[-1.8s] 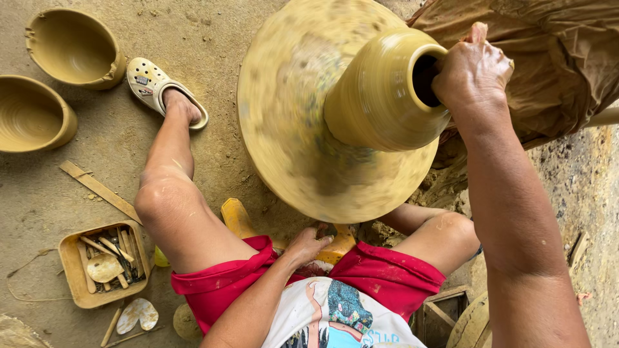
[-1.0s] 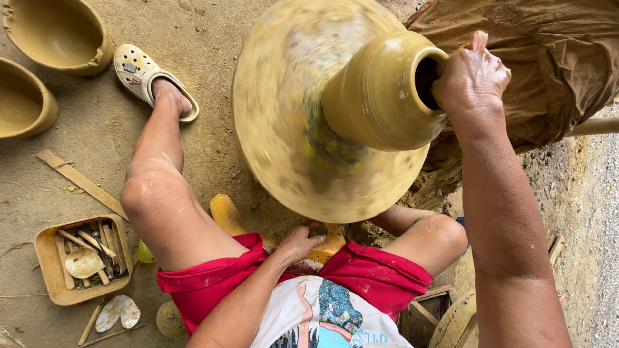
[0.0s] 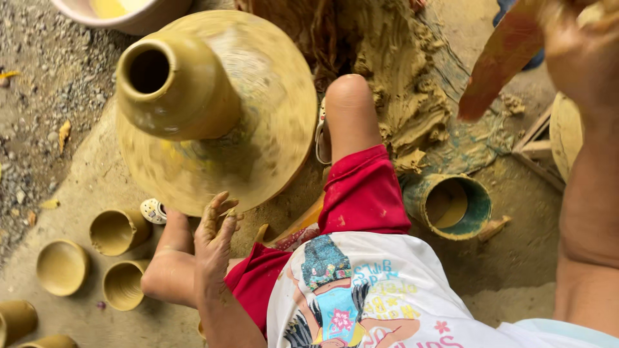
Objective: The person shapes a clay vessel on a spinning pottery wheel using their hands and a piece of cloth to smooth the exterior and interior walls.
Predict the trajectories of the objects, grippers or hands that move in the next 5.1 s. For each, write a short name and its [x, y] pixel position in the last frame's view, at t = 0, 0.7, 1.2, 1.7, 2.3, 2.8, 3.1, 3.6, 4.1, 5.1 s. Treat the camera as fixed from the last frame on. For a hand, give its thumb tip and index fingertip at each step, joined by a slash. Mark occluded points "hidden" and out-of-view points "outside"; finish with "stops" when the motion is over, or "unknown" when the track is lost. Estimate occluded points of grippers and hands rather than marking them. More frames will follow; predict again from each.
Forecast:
round pottery wheel: [218, 114] [218, 114] [218, 114] [218, 114] [218, 114] [218, 114] [218, 114] [218, 114] [218, 114] [150, 48]
tall wet clay vessel: [178, 87] [178, 87] [178, 87] [178, 87] [178, 87] [178, 87] [178, 87] [178, 87] [178, 87] outside
left hand: [232, 217]/[226, 196] [193, 231]/[185, 189] [237, 231]/[227, 188] [316, 220]/[309, 181] [438, 213]/[445, 209] [535, 183]/[556, 162] [556, 124]/[566, 113] [388, 52]/outside [246, 106]/[233, 92] [195, 129]/[180, 120]

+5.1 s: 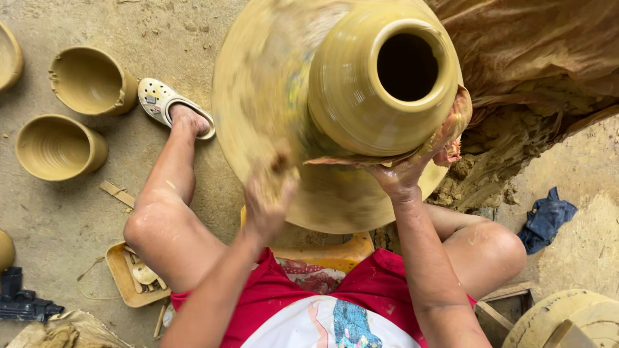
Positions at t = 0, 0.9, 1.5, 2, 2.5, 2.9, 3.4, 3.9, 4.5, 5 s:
clay-stained pink cloth: [447, 130] [463, 122] hidden hidden hidden hidden hidden [475, 104] stops
left hand: [302, 183]/[294, 164] [293, 200]/[288, 196] [348, 143]/[308, 89] [346, 140]/[308, 92] [348, 134]/[311, 89] [348, 134]/[313, 86] [339, 130]/[314, 85] [337, 132]/[316, 86] [328, 130]/[315, 85] [338, 128]/[315, 87]
right hand: [355, 167]/[452, 128] [368, 171]/[459, 116] unknown

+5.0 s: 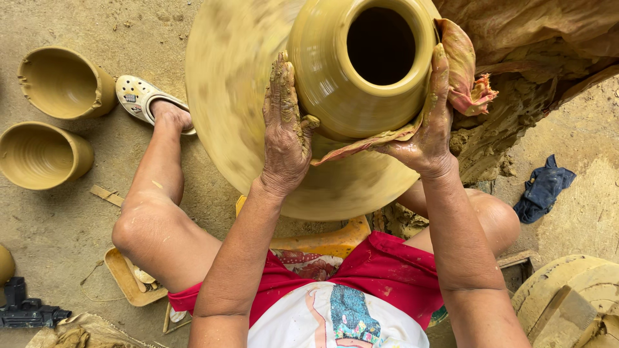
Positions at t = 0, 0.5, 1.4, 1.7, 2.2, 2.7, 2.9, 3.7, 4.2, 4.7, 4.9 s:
left hand: [317, 114]/[288, 71] [319, 113]/[291, 69] [305, 116]/[294, 68] [310, 108]/[294, 66] [317, 105]/[292, 65] [313, 103]/[295, 63] [318, 103]/[294, 61] [341, 113]/[295, 60] [345, 111]/[301, 55] stops
right hand: [359, 149]/[444, 56] [361, 151]/[444, 52] [359, 144]/[441, 48] [358, 143]/[442, 49] [358, 141]/[441, 47] [358, 139]/[441, 43] [357, 138]/[441, 42] [356, 136]/[441, 42] [356, 132]/[441, 40] stops

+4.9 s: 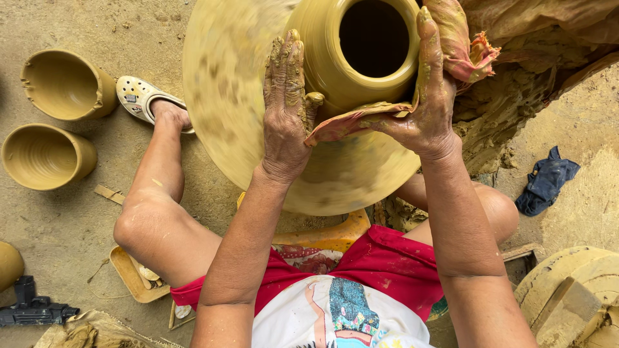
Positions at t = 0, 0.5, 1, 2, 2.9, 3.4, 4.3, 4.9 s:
left hand: [342, 105]/[296, 50] [336, 96]/[295, 46] [344, 104]/[295, 48] [340, 101]/[295, 46] [350, 105]/[295, 45] [211, 94]/[167, 88] unknown

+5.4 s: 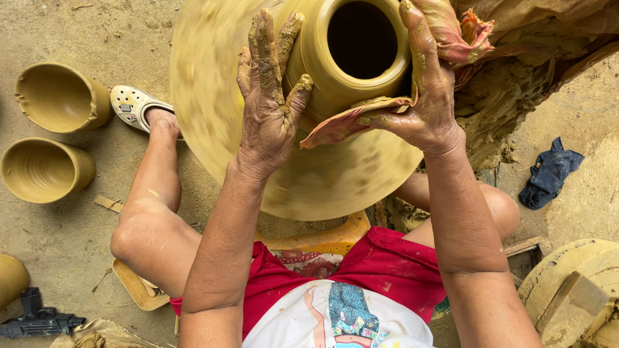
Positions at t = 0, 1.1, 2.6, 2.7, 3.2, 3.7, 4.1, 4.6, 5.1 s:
clay-stained pink cloth: [450, 43] [451, 41] [449, 38] [447, 38] [441, 39] [439, 37] [438, 38] [439, 37] [440, 33]
right hand: [352, 122]/[414, 16] [352, 117]/[414, 14] [352, 112]/[407, 17] [352, 112]/[406, 17] [353, 111]/[402, 18] [352, 111]/[400, 19] [349, 114]/[399, 20] [351, 111]/[399, 18] [352, 109]/[401, 16]

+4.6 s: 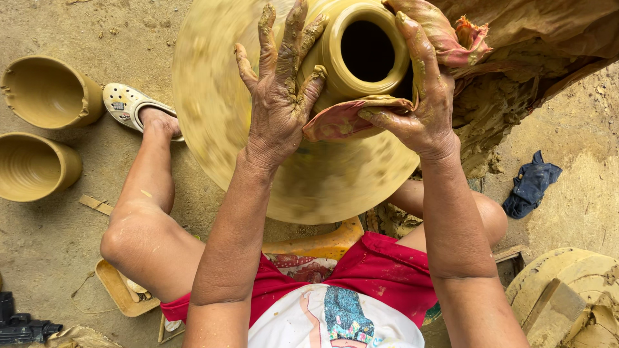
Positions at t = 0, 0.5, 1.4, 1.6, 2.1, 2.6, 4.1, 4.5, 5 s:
clay-stained pink cloth: [445, 44] [446, 41] [386, 29] outside [367, 18] hidden hidden hidden hidden
tall wet clay vessel: [348, 66] [348, 66] [333, 72] [327, 72] [333, 70] [333, 64] stops
left hand: [323, 75]/[314, 24] [323, 74]/[305, 22] [218, 123]/[178, 124] [309, 222]/[308, 215] [340, 254]/[337, 226] [341, 254]/[337, 226] [335, 249]/[335, 235] [334, 250]/[332, 226] [338, 256]/[336, 225]
right hand: [357, 113]/[408, 26] [358, 111]/[410, 24] outside [361, 30]/outside [371, 37]/outside [390, 29]/outside [386, 29]/[395, 11] [379, 31]/[385, 10] [383, 33]/[385, 9]

